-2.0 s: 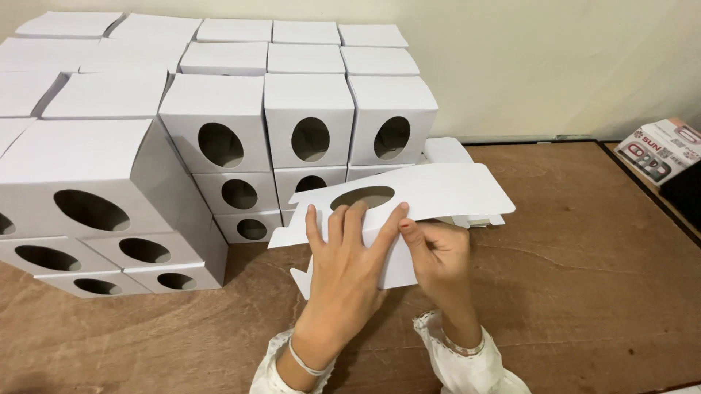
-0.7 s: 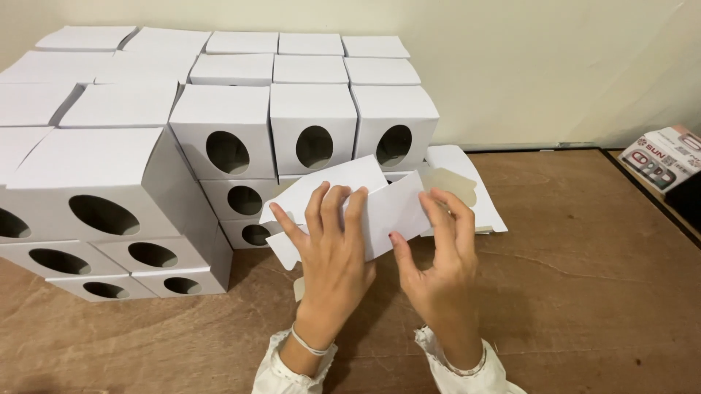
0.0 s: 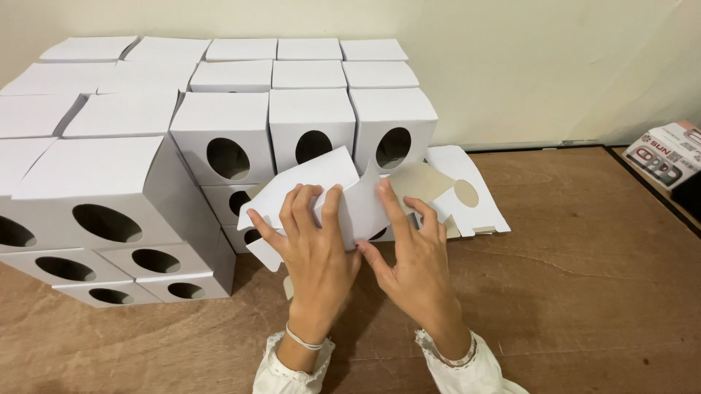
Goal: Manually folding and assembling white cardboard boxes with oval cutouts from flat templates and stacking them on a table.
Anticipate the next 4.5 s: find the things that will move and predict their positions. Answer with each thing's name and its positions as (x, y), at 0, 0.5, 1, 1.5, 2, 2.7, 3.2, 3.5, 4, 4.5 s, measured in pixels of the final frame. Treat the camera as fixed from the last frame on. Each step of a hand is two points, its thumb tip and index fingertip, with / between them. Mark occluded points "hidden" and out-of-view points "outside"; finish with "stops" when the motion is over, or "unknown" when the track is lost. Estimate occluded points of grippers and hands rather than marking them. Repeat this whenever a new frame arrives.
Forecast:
white cardboard box with oval cutout: (334, 208) (360, 213) (365, 263) (375, 259) (369, 297) (364, 278) (368, 280) (367, 305) (392, 288) (398, 295)
left hand: (344, 232)/(336, 190) (383, 263)/(365, 190) (364, 273)/(354, 278) (375, 291)/(343, 302) (370, 262)/(338, 194) (341, 267)/(353, 262) (365, 257)/(358, 220) (360, 258)/(357, 270) (381, 292)/(354, 218) (359, 333)/(379, 290)
right hand: (359, 244)/(383, 187) (381, 230)/(385, 226) (397, 276)/(387, 251) (418, 281)/(409, 288) (347, 309)/(369, 304) (386, 266)/(396, 235) (383, 273)/(382, 257) (413, 268)/(409, 271) (475, 222)/(461, 239) (448, 316)/(426, 316)

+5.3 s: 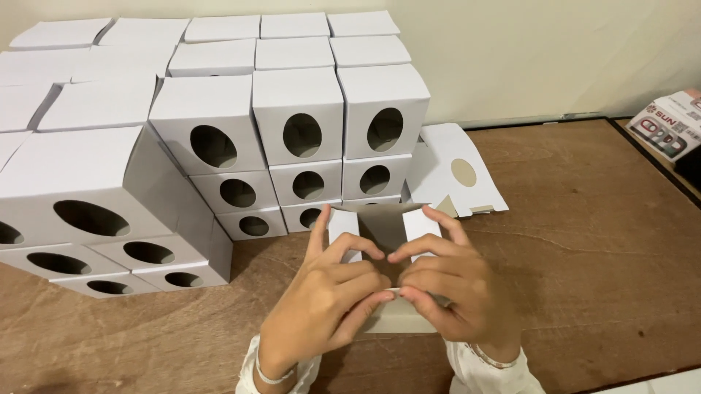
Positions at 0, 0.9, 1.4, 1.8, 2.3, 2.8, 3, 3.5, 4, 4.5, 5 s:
white cardboard box with oval cutout: (383, 263) (364, 272) (380, 319) (387, 323) (404, 293) (393, 304) (385, 284) (375, 274) (390, 265) (419, 233) (404, 250)
left hand: (392, 293)/(372, 304) (358, 321)/(350, 316) (329, 299)/(333, 308) (308, 274)/(340, 277) (383, 292)/(370, 254) (387, 295)/(348, 252) (408, 312)/(319, 212) (362, 316)/(359, 238) (378, 314)/(390, 273) (426, 320)/(403, 257) outside/(397, 350)
right hand: (403, 283)/(410, 295) (423, 308)/(418, 302) (462, 371)/(415, 304) (434, 288)/(416, 274) (459, 238)/(497, 216) (392, 285)/(400, 225) (449, 248)/(412, 210) (459, 298)/(439, 246) (434, 270)/(429, 256) (499, 235)/(468, 207) (462, 281)/(454, 176)

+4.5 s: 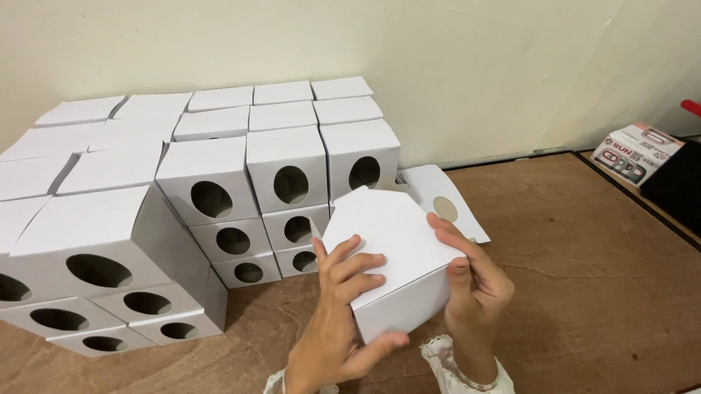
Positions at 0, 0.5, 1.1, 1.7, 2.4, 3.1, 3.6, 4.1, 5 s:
white cardboard box with oval cutout: (394, 260) (380, 275) (371, 326) (413, 344) (413, 309) (383, 277) (373, 301) (355, 280) (362, 312)
left hand: (406, 340)/(381, 283) outside/(380, 368) (344, 376)/(319, 382) (352, 372)/(338, 367) (433, 350)/(402, 339) (383, 314)/(364, 320) (322, 291)/(339, 261) (393, 326)/(344, 262) (396, 367)/(397, 338)
right hand: (460, 257)/(436, 236) (433, 300)/(422, 210) (436, 315)/(396, 272) (507, 303)/(479, 340) (477, 293)/(461, 310) (416, 298)/(424, 292) (438, 291)/(415, 315) (458, 261)/(455, 256) (407, 333)/(379, 324)

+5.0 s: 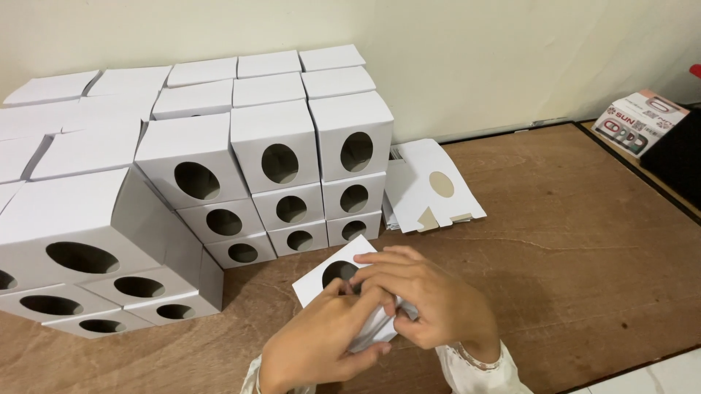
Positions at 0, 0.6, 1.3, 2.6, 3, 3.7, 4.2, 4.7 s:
white cardboard box with oval cutout: (353, 293) (363, 311) (368, 318) (390, 244) (394, 235) (361, 223) (300, 251) (251, 253)
left hand: (388, 346)/(388, 318) (362, 320)/(361, 302) (315, 302)/(355, 272) (363, 296)/(344, 262) (354, 284)/(337, 246) (364, 273)/(395, 253) (253, 355)/(203, 273) (345, 279)/(307, 218)
right hand: (399, 313)/(370, 304) (383, 317)/(372, 296) (382, 282)/(363, 271) (392, 269)/(450, 179) (397, 266)/(448, 177) (393, 266)/(420, 186) (345, 302)/(340, 222) (329, 283)/(321, 215)

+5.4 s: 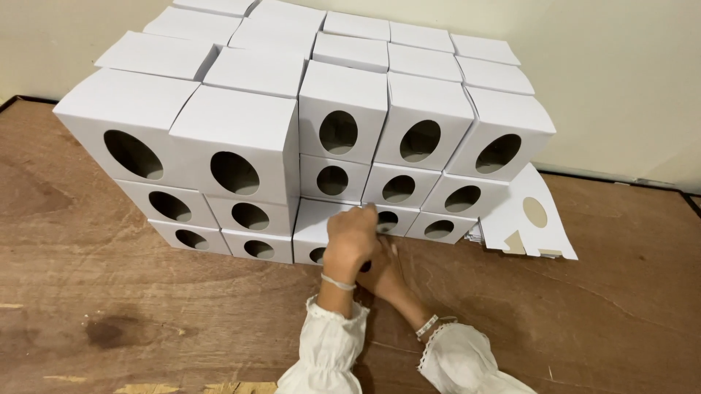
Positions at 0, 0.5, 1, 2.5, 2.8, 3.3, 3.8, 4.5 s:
white cardboard box template with oval cutout: (525, 213) (525, 213) (528, 213) outside (441, 368) (401, 274) (406, 289) (479, 221)
left hand: (371, 239)/(369, 219) (440, 246)/(422, 233) (545, 274)/(508, 250) outside/(485, 369) outside/(450, 314) (384, 284)/(377, 278) (361, 274)/(359, 292) (489, 289)/(492, 194)
right hand: (348, 261)/(362, 243) (423, 245)/(424, 260) (526, 246)/(538, 231) outside outside (449, 266)/(444, 258) (458, 283)/(451, 307) (675, 256)/(678, 249)

